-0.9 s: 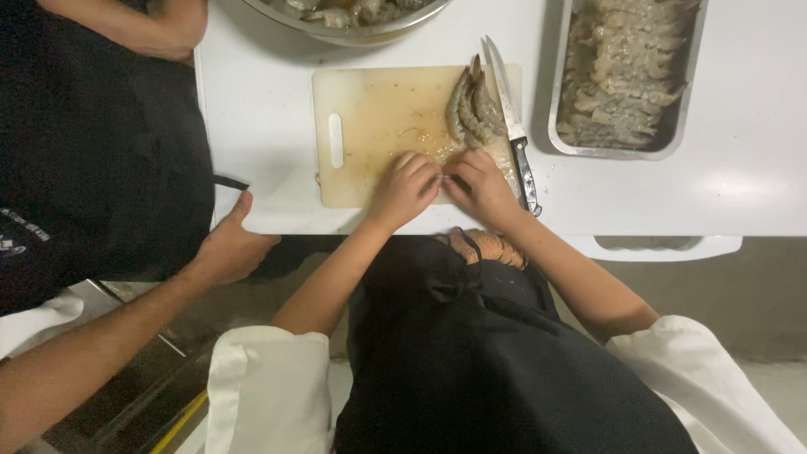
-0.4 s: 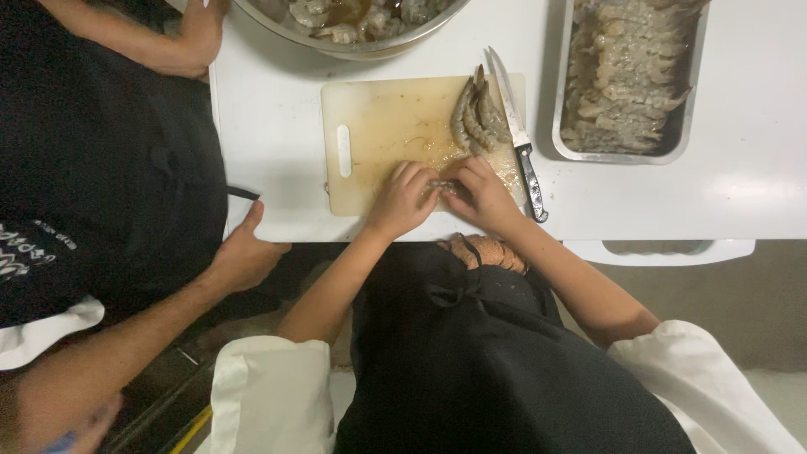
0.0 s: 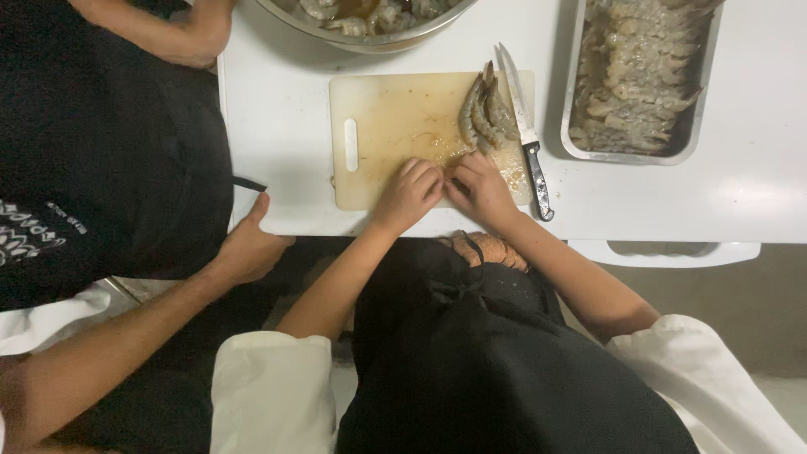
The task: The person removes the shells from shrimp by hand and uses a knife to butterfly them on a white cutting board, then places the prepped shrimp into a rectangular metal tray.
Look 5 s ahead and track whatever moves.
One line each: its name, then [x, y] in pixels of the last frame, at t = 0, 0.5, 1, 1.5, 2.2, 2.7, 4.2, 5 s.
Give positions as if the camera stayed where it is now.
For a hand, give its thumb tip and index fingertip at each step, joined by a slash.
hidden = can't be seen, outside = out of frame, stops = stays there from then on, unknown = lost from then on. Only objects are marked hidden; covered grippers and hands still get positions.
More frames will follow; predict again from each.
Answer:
black-handled knife: [527, 134] [527, 134] [527, 134] [527, 134] [527, 134] [527, 134] [544, 175] [722, 60]
small bunch of raw shrimp: [485, 113] [485, 113] [485, 113] [485, 113] [485, 113] [485, 113] [399, 85] [486, 120]
single raw shrimp: [445, 180] [442, 183] [449, 184] [449, 181] [514, 141] hidden hidden hidden
left hand: [439, 185]/[437, 179] [436, 186]/[434, 179] [445, 185]/[441, 179] [444, 188]/[441, 177] [529, 162]/[529, 122] [456, 83]/[442, 70] [409, 110]/[406, 89] [496, 103]/[499, 98]
right hand: [448, 190]/[450, 179] [444, 190]/[446, 179] [454, 188]/[454, 179] [457, 191]/[459, 182] [530, 136]/[527, 136] [545, 118]/[551, 98] [547, 222]/[559, 194] [680, 86]/[677, 84]

